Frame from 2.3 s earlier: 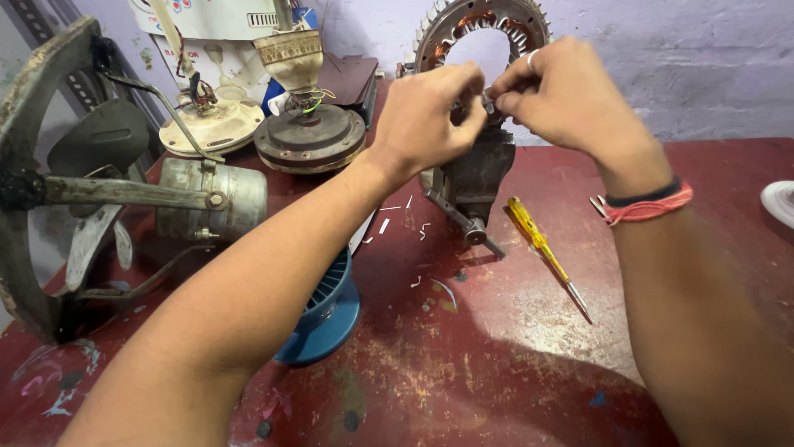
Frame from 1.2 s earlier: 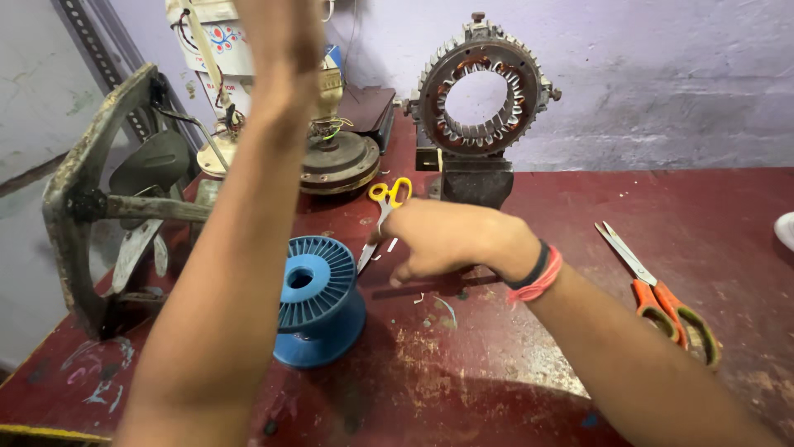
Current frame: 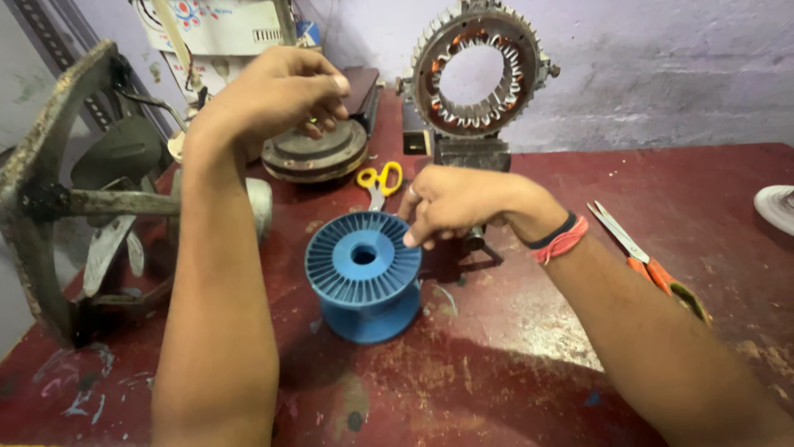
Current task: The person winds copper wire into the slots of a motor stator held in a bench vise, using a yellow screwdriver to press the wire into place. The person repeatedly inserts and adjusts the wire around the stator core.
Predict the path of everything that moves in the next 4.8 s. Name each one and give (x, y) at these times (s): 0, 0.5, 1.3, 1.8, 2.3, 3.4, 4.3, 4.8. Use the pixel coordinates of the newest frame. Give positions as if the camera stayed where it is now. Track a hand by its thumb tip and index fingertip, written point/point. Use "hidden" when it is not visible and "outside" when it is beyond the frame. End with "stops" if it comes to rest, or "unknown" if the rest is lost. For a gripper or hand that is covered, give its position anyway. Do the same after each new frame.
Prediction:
blue plastic wire spool: (366, 273) (401, 272) stops
thin copper wire: (385, 174) (386, 181) (442, 157) (456, 142) (475, 145) (465, 257) stops
left hand: (344, 84)/(346, 96) (372, 199)/(384, 183) (421, 210)/(433, 217) (420, 188)/(436, 173) (409, 218)/(430, 215) (481, 177)/(487, 113) (464, 156)/(479, 120) (462, 155)/(483, 131)
right hand: (409, 243)/(403, 234) (396, 175)/(387, 167) (468, 101)/(479, 91) (496, 76)/(504, 78) (529, 103)/(511, 72) (517, 85)/(509, 55) (497, 128)/(500, 75) (495, 128)/(500, 80)

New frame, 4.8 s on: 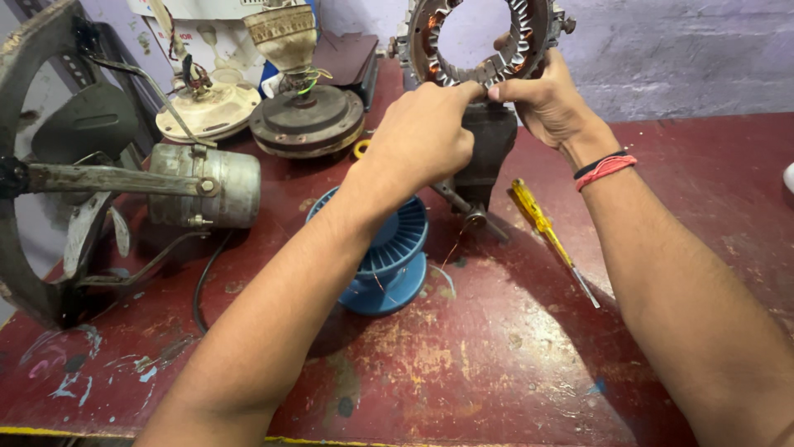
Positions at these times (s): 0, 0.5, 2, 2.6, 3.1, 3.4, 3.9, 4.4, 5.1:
thin copper wire: (457, 238) (457, 241) (486, 70) (491, 76) (477, 78) (486, 85) (453, 246) (454, 242) (497, 32)
left hand: (456, 125)/(479, 97) (472, 119)/(485, 90) (457, 103)/(472, 59) (456, 130)/(474, 67) (458, 128)/(471, 65) (461, 135)/(473, 65) (467, 114)/(474, 56) (470, 106)/(476, 78) (479, 81)/(492, 44)
right hand: (494, 94)/(500, 41) (562, 86)/(555, 80) (500, 64)/(504, 56) (515, 68)/(509, 50) (569, 27)/outside (500, 93)/(505, 32) (496, 90)/(504, 40) (515, 67)/(506, 38) (500, 27)/outside

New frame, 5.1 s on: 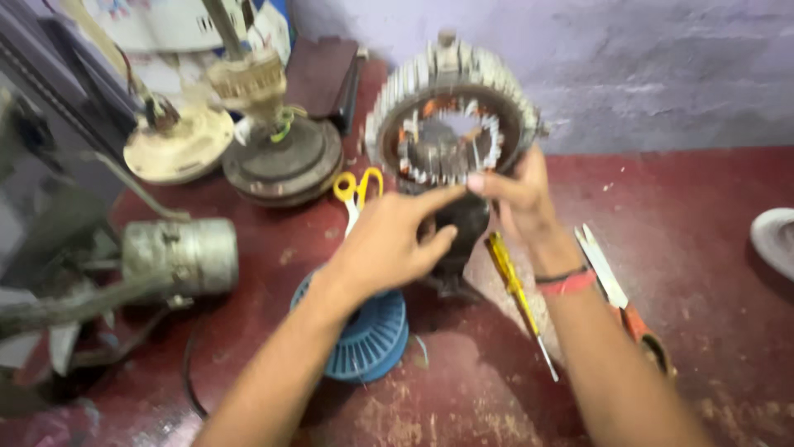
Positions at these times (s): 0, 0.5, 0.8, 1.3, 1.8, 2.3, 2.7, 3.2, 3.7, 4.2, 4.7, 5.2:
thin copper wire: (469, 181) (495, 191) (496, 186) (504, 171) (490, 183) (486, 200) (493, 200) (483, 204) (510, 218) (508, 263) (513, 237) (514, 247)
left hand: (453, 231)/(465, 192) (467, 179)/(443, 187) (467, 179)/(445, 189) (353, 129)/(367, 145) (414, 118)/(444, 135) (411, 135)/(442, 135) (410, 134)/(441, 136) (404, 129)/(438, 140) (383, 117)/(411, 119) (469, 204)/(473, 256) (506, 239)/(517, 271) (515, 257)/(524, 291)
right hand: (472, 179)/(478, 127) (523, 204)/(529, 192) (518, 193)/(514, 200) (510, 172)/(508, 180) (496, 173)/(498, 181) (491, 193)/(501, 193) (499, 195)/(504, 193) (487, 198)/(506, 190) (518, 225)/(525, 221) (544, 317)/(554, 304) (576, 222)/(576, 179) (495, 212)/(496, 168)

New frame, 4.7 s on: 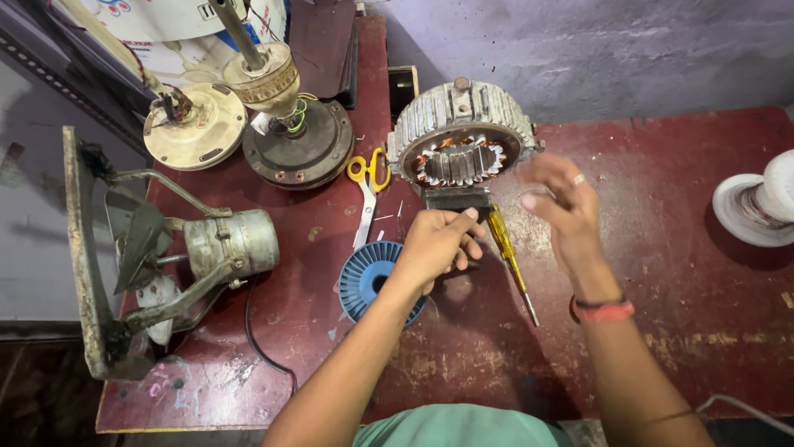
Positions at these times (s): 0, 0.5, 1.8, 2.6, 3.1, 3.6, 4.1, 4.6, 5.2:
thin copper wire: (479, 209) (479, 218) (492, 210) (481, 219) (466, 256) (480, 205) (480, 220) (480, 215) (470, 183)
left hand: (473, 211)/(481, 235) (478, 227)/(485, 251) (497, 213)/(476, 222) (479, 238)/(480, 236) (462, 349)/(452, 336) (453, 205)/(464, 187) (465, 206)/(475, 189) (472, 208)/(467, 199) (450, 194)/(443, 192)
right hand: (527, 202)/(534, 159) (466, 188)/(469, 144) (458, 193)/(459, 159) (463, 189)/(464, 154) (461, 191)/(463, 151) (493, 224)/(500, 210) (483, 246)/(488, 234) (490, 229)/(493, 220) (479, 178)/(481, 171)

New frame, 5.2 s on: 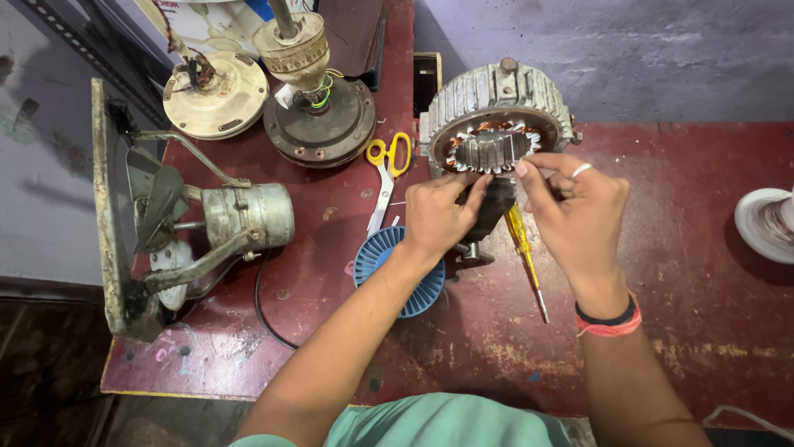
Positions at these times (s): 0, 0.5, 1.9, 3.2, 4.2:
thin copper wire: (511, 170) (503, 150) (485, 179) (496, 177) (493, 172)
left hand: (487, 180)/(479, 178) (439, 179)/(433, 192) (432, 86)/(467, 103) (427, 89)/(458, 101) (428, 89)/(460, 100)
right hand: (524, 164)/(525, 158) (508, 152)/(513, 149) (485, 185)/(490, 174) (500, 175)/(492, 190) (496, 174)/(492, 183)

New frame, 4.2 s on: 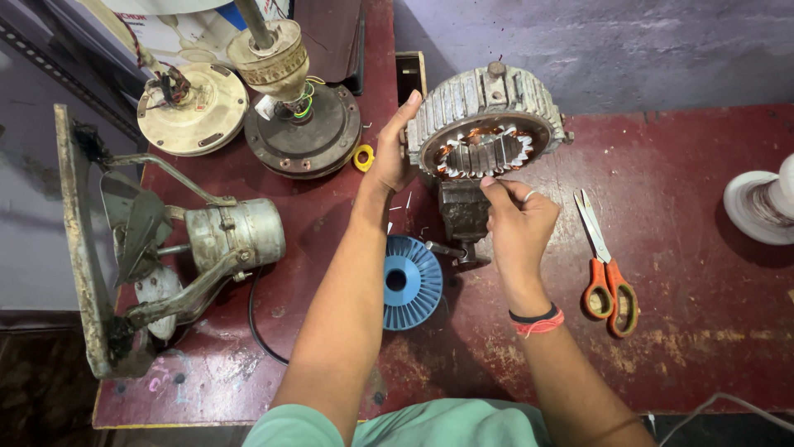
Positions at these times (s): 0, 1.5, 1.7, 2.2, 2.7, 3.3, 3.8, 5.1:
thin copper wire: (484, 178) (500, 198) (501, 200) (492, 171) (486, 176) (487, 177) (484, 179) (492, 185)
left hand: (412, 96)/(445, 104) (412, 99)/(448, 106) (413, 102)/(449, 108) (410, 105)/(445, 107) (407, 106)/(439, 113) (406, 145)/(438, 123) (467, 192)/(461, 136) (477, 186)/(471, 147)
right hand: (487, 180)/(484, 190) (505, 210)/(485, 229) (505, 213)/(485, 233) (501, 183)/(567, 130) (484, 183)/(494, 134) (486, 186)/(494, 138) (490, 186)/(494, 138) (507, 187)/(534, 172)

